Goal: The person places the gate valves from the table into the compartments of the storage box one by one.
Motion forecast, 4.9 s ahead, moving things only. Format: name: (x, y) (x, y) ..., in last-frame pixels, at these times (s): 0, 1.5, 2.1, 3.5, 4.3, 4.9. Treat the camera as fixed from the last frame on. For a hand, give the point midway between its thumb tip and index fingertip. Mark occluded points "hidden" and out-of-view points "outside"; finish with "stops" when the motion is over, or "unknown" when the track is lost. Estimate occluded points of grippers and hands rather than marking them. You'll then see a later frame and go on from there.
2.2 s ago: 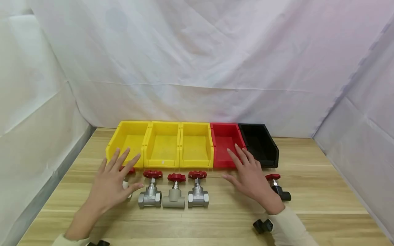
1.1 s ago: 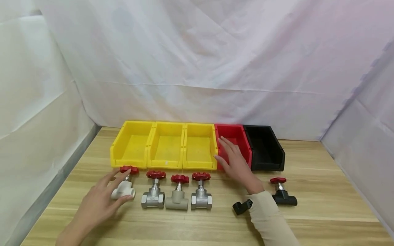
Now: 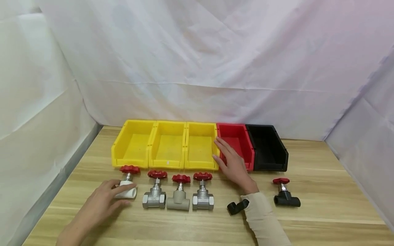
white plastic gate valve with red handwheel: (127, 184) (128, 184) (129, 185) (127, 177) (129, 160) (132, 152)
left hand: (131, 196) (131, 195) (131, 197) (130, 189) (132, 171) (134, 161)

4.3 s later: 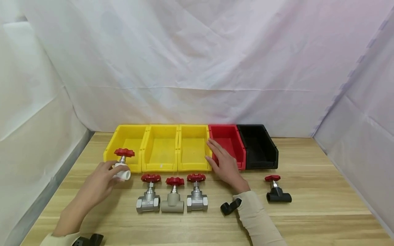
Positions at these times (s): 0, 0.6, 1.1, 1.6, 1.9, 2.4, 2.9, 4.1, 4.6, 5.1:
white plastic gate valve with red handwheel: (121, 165) (125, 157) (127, 150) (130, 148) (132, 148) stops
left hand: (125, 176) (127, 166) (130, 158) (132, 155) (133, 155) stops

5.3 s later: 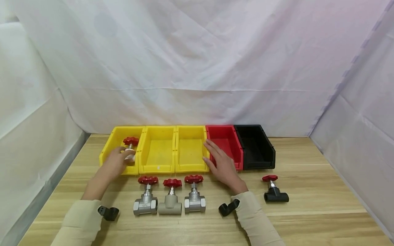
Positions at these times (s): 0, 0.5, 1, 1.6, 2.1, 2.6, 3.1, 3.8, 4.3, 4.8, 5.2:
left hand: (130, 158) (129, 161) (130, 167) (136, 176) (141, 186) (144, 189) (149, 195) (154, 207) stops

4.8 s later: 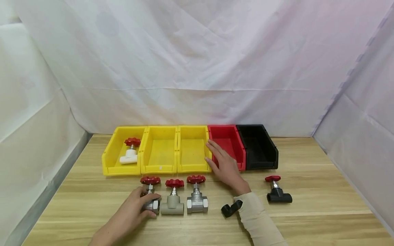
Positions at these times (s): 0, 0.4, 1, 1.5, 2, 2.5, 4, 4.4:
silver metal gate valve with red handwheel: (150, 196) (150, 196) (150, 196) (151, 196) (150, 193) (149, 190) (156, 153) (158, 149)
left hand: (158, 207) (158, 207) (157, 207) (158, 208) (157, 206) (156, 201) (163, 163) (164, 159)

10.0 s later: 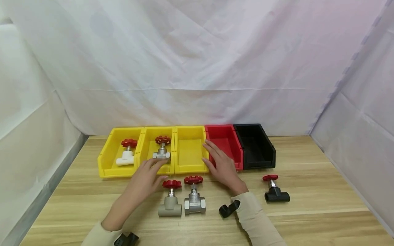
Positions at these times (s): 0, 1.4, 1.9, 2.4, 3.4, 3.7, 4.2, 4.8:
left hand: (166, 170) (177, 207) (179, 213) (179, 213) (178, 212) (178, 212) (177, 211) (180, 206)

